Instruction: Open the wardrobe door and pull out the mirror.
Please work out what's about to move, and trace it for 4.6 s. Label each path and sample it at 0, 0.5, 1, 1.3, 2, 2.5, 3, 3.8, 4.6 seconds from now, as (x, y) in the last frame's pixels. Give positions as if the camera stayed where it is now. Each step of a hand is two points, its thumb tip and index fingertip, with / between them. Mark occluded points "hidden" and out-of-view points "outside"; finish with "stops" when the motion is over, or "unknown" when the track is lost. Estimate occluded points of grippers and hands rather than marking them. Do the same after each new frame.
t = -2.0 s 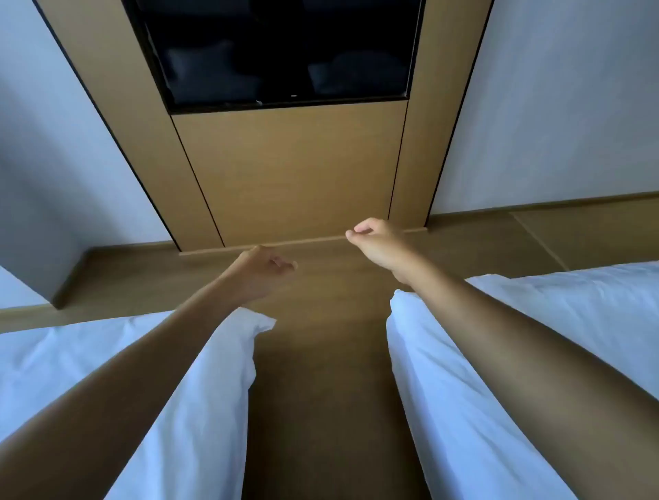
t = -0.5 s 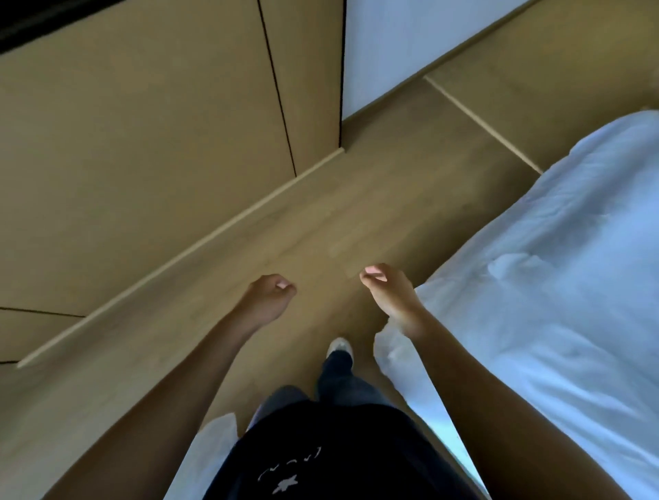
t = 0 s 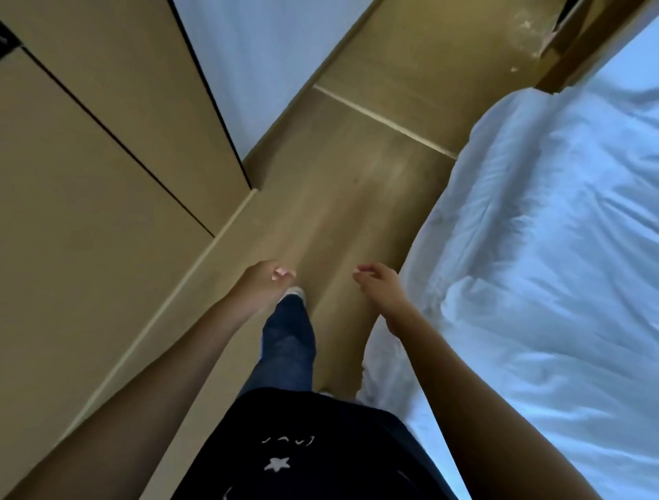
left hand: (291, 271)/(288, 275) (299, 97)/(296, 110) outside outside outside outside outside outside outside
right hand: (355, 270)/(356, 266) (350, 101)/(351, 109) (399, 3)/(397, 13) outside outside outside outside outside outside

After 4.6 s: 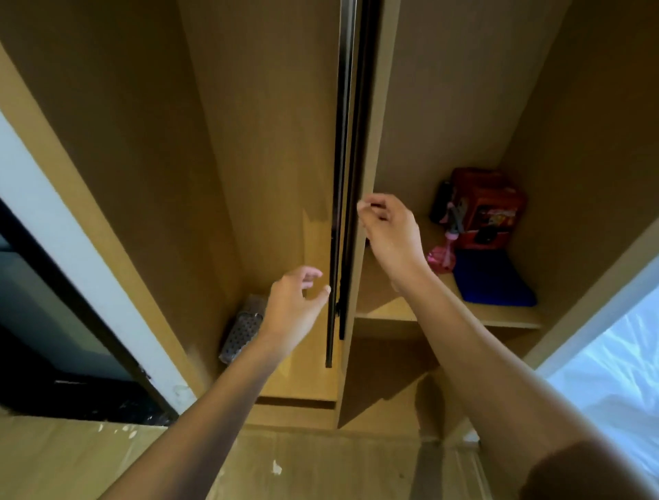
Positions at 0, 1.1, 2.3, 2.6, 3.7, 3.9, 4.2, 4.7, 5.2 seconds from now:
full-length framed mirror: (340, 165) (345, 94) (346, 127) (359, 133) (398, 116) (398, 120) (390, 108) (368, 106) (359, 103)
left hand: (329, 283)/(323, 271) (350, 162)/(333, 161) (352, 201)/(332, 198) (368, 221)/(344, 213) (502, 274)/(458, 210) (521, 284)/(482, 211) (530, 280)/(497, 204) (509, 260)/(483, 194) (465, 245)/(477, 184)
right hand: (362, 200)/(363, 194) (336, 43)/outside (339, 54)/outside (352, 60)/outside (509, 72)/(507, 38) (531, 70)/(534, 47) (545, 66)/(551, 42) (534, 67)/(531, 49) (534, 69)/(531, 60)

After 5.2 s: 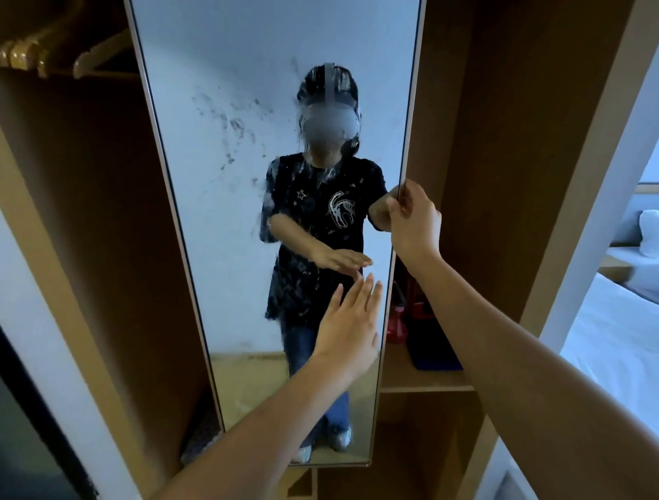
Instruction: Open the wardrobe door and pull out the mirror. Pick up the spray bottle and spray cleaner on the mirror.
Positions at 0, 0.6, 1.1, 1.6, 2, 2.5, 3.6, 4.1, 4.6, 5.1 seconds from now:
full-length framed mirror: (288, 222) (297, 220) (302, 221) (303, 217) (304, 217) (303, 214) (280, 289) stops
left hand: (375, 317)/(377, 272) (248, 259)/(225, 212) (250, 270)/(226, 211) (256, 260)/(233, 204) (257, 257)/(236, 203) (256, 258)/(236, 202) (387, 351)/(378, 306) (438, 351)/(411, 326) (420, 345)/(404, 331) (413, 325)/(400, 312)
right hand: (395, 199)/(393, 194) (320, 246)/(352, 188) (323, 258)/(355, 197) (323, 248)/(350, 191) (323, 245)/(350, 191) (326, 249)/(350, 190) (409, 315)/(433, 282) (447, 323)/(457, 299) (426, 318)/(432, 300) (403, 310)/(406, 298)

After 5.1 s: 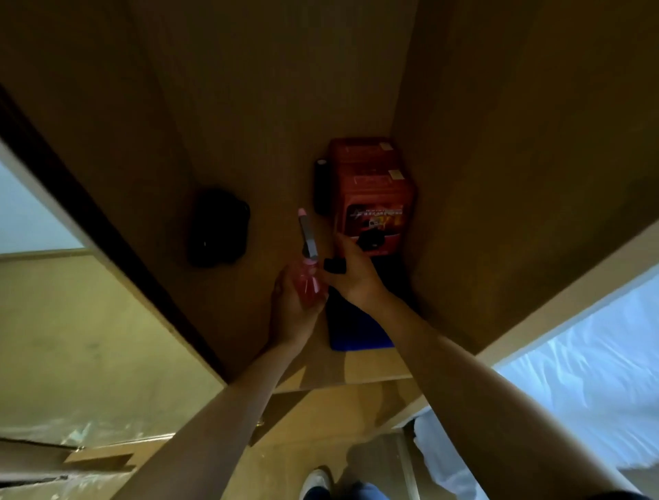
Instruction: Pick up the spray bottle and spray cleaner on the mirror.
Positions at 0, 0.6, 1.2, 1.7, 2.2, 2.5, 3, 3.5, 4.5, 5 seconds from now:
pink spray bottle: (310, 272) (309, 271) (311, 279) (339, 309) (343, 461) outside outside hidden hidden hidden
left hand: (328, 290)/(310, 266) (325, 291)/(309, 269) (331, 299)/(315, 279) (362, 356)/(346, 319) outside/(354, 485) outside outside unknown
right hand: (310, 269)/(321, 241) (289, 261)/(300, 232) (300, 266)/(301, 238) (321, 294)/(327, 254) (307, 479)/(331, 406) outside unknown

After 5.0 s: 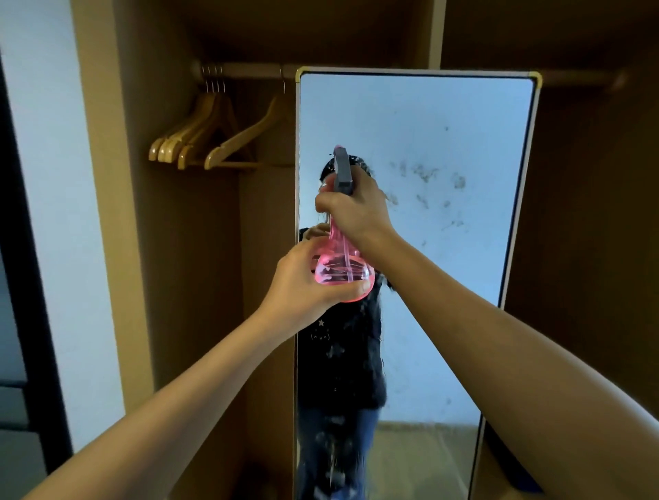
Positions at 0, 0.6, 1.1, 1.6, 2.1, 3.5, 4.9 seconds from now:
pink spray bottle: (343, 245) (343, 255) (365, 270) (394, 262) (428, 263) (508, 308) (496, 370)
left hand: (370, 283)/(359, 252) (372, 295)/(360, 262) (395, 312)/(383, 277) (421, 306)/(410, 278) (458, 310)/(440, 280) (458, 318)/(443, 286) (437, 359)/(426, 336)
right hand: (319, 201)/(325, 191) (325, 213)/(328, 205) (349, 229)/(352, 221) (378, 221)/(379, 212) (412, 213)/(413, 212) (493, 262)/(497, 243) (480, 326)/(481, 311)

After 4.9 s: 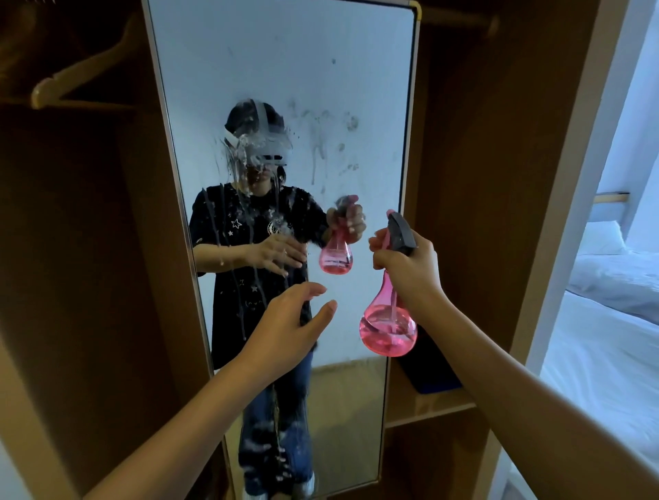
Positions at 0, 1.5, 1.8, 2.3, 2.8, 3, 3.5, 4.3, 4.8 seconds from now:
pink spray bottle: (389, 301) (272, 355) (259, 375) (262, 421) (281, 447) (303, 441) (351, 436) (395, 430) (408, 439)
left hand: (335, 300)/(328, 281) (238, 327)/(240, 314) (222, 339)/(223, 324) (221, 381)/(220, 361) (235, 400)/(235, 385) (252, 402)/(251, 384) (290, 396)/(287, 378) (329, 399)/(326, 383) (337, 401)/(335, 387)
right hand: (374, 263)/(376, 250) (244, 316)/(241, 299) (230, 336)/(229, 315) (238, 374)/(237, 365) (263, 395)/(261, 380) (286, 393)/(286, 381) (337, 389)/(338, 379) (380, 389)/(380, 368) (388, 395)/(387, 382)

